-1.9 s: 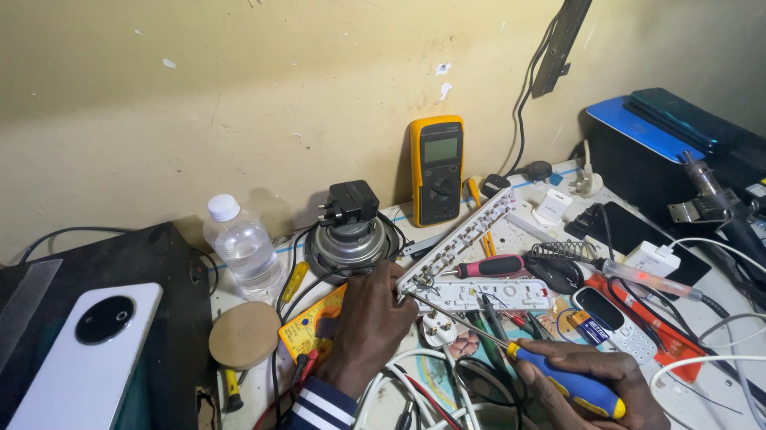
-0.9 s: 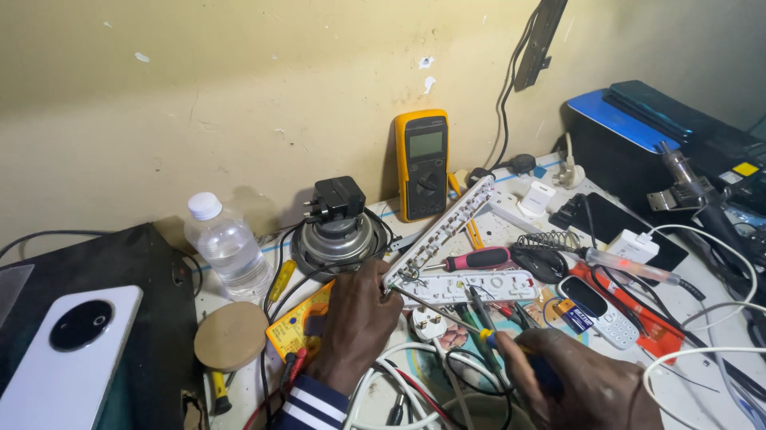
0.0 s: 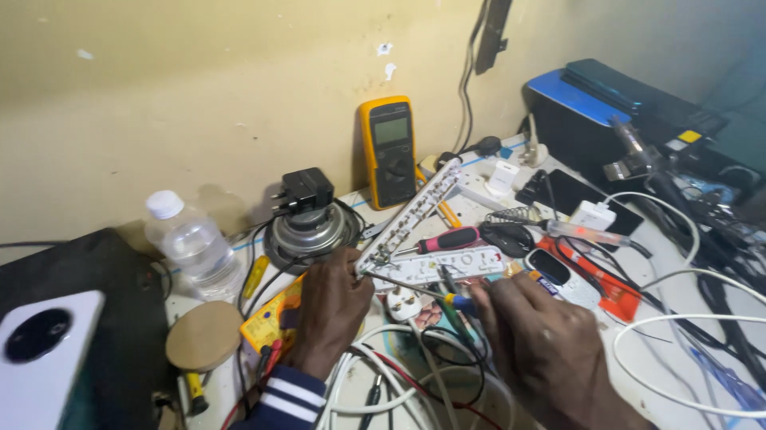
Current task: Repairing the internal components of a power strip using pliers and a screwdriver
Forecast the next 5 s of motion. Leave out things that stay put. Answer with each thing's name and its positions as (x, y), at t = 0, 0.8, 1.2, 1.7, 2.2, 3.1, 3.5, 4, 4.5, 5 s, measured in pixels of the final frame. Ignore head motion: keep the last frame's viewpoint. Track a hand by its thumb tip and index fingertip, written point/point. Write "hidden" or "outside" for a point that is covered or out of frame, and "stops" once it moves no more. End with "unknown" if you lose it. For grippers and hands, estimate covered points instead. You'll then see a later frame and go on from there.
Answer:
blue and yellow screwdriver: (457, 302) (498, 226) (420, 254) (446, 275) (453, 274) (435, 252) (431, 249) (466, 246) (507, 330) (494, 341)
left hand: (361, 281)/(361, 260) (367, 270)/(371, 255) (361, 262)/(374, 244) (369, 259)/(373, 247) (376, 264)/(380, 257) (376, 266)/(374, 257) (375, 266)/(375, 260) (360, 275)/(366, 258) (363, 270)/(366, 256) (363, 270)/(373, 257)
right hand: (468, 305)/(477, 302) (497, 258)/(492, 241) (396, 276)/(408, 266) (385, 281)/(426, 286) (390, 279)/(431, 292) (384, 262)/(421, 268) (380, 261)/(417, 265) (426, 256)/(458, 265) (505, 332)/(509, 330) (524, 252)/(523, 242)

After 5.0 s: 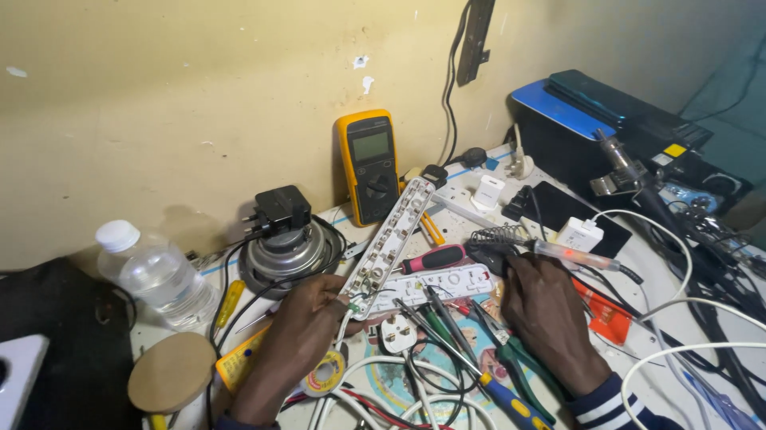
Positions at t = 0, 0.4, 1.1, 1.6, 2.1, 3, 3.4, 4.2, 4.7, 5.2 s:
blue and yellow screwdriver: (488, 381) (488, 381) (488, 381) (488, 381) (488, 381) (488, 381) (488, 381) (488, 381) (491, 383) (500, 362)
left hand: (341, 301)/(353, 283) (339, 299)/(364, 293) (353, 305)/(365, 292) (355, 306)/(362, 287) (356, 304)/(362, 289) (347, 300)/(348, 279) (343, 299)/(355, 281) (354, 299)/(358, 281) (357, 302)/(363, 282) (346, 306)/(363, 285)
right hand: (511, 275)/(510, 263) (509, 263)/(510, 265) (446, 312)/(444, 305) (377, 308)/(372, 299) (366, 315)/(364, 316) (366, 309)/(361, 306) (366, 303)/(363, 300) (503, 291)/(494, 284) (494, 407)/(499, 374) (525, 382)/(521, 352)

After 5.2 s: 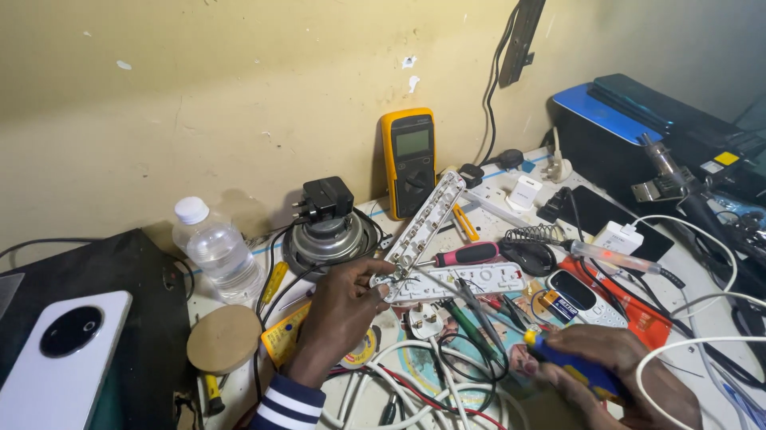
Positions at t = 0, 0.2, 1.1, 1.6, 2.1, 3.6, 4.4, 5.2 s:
blue and yellow screwdriver: (534, 340) (499, 345) (482, 329) (463, 297) (465, 291) (478, 336) (483, 337) (489, 339)
left hand: (381, 290)/(398, 272) (378, 290)/(398, 271) (381, 293)/(399, 269) (381, 282)/(398, 263) (382, 283)/(397, 263) (380, 302)/(393, 257) (392, 302)/(385, 295) (398, 301)/(392, 297)
right hand: (553, 371)/(551, 342) (514, 369)/(513, 337) (503, 393)/(483, 343) (478, 297)/(473, 285) (495, 300)/(465, 272) (501, 370)/(458, 325) (499, 359)/(470, 333) (503, 362)/(473, 336)

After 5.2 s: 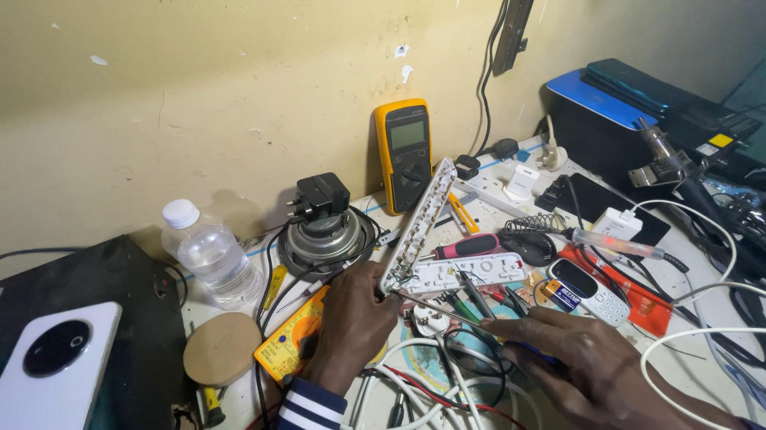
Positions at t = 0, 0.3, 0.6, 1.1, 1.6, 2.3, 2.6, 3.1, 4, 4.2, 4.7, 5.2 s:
opened white power strip: (419, 225) (418, 223) (419, 221) (421, 221) (450, 200) (445, 205) (446, 209) (448, 206) (446, 203) (446, 204) (458, 204) (433, 210)
blue and yellow screwdriver: (498, 332) (485, 315) (490, 315) (501, 327) (492, 315) (514, 334) stops
left hand: (401, 297)/(395, 294) (392, 297)/(392, 290) (391, 295)/(386, 294) (391, 297)/(392, 289) (410, 289)/(401, 268) (409, 285)/(401, 270) (404, 286)/(399, 274) (397, 285)/(401, 269) (408, 283)/(405, 264) (405, 281)/(404, 263) (409, 286)/(409, 265) (410, 280)/(395, 271)
right hand: (512, 355)/(481, 330) (534, 347)/(477, 313) (515, 331)/(467, 312) (495, 336)/(469, 321) (487, 319)/(489, 291) (416, 282)/(417, 273) (410, 283)/(414, 266) (412, 291)/(405, 272) (418, 287)/(409, 275) (414, 285)/(414, 279) (420, 279)/(436, 276) (411, 281)/(424, 271)

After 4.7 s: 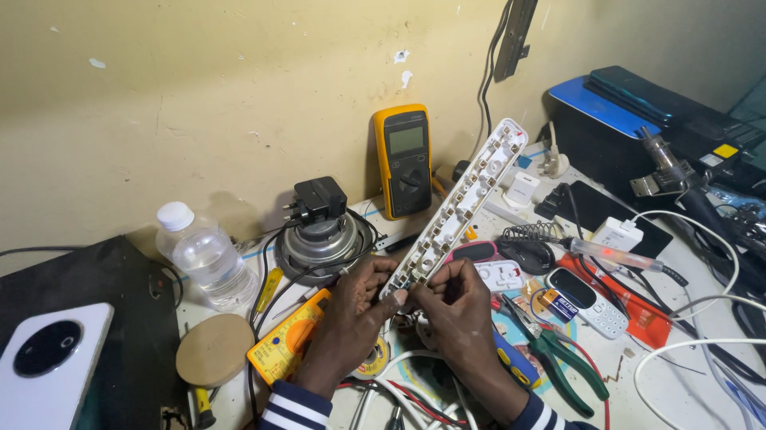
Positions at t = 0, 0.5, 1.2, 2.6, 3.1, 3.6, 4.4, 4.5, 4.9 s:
opened white power strip: (457, 211) (432, 217) (426, 217) (412, 192) (403, 197) (406, 210) (419, 230) (418, 238) (422, 243)
left hand: (406, 294)/(406, 272) (407, 287)/(392, 278) (395, 289)/(402, 273) (393, 285)/(387, 257) (390, 282)/(385, 257) (392, 283)/(386, 250) (396, 293)/(395, 274) (396, 294)/(397, 275) (394, 296)/(412, 283)
right hand: (417, 286)/(434, 284) (408, 289)/(422, 278) (404, 286)/(417, 279) (409, 287)/(416, 279) (406, 292)/(406, 284) (407, 289)/(404, 287) (411, 290)/(400, 284) (422, 287)/(410, 283) (460, 286)/(455, 281)

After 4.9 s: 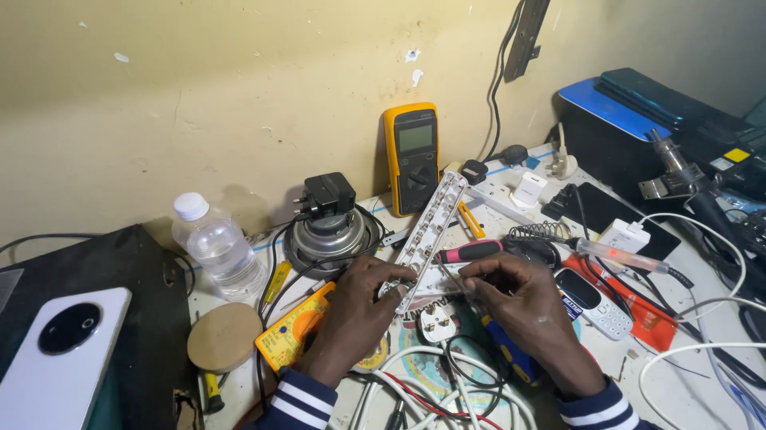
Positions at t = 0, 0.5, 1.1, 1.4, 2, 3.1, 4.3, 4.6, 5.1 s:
small green screwdriver: (476, 320) (476, 320) (469, 315) (469, 318) (480, 268) (414, 263) (482, 248) (453, 272) (453, 294)
left hand: (398, 289)/(416, 278) (400, 291)/(410, 285) (401, 287)/(407, 284) (400, 290)/(406, 288) (397, 291)/(405, 283) (391, 293)/(398, 283) (402, 280)/(416, 275) (407, 287)/(419, 287) (408, 294)/(411, 292)
right hand: (464, 282)/(458, 277) (483, 322)/(487, 313) (480, 332)/(491, 329) (475, 340)/(471, 321) (461, 284)/(468, 260) (436, 293)/(405, 277) (457, 268)/(467, 238) (449, 296)/(451, 233) (423, 293)/(426, 294)

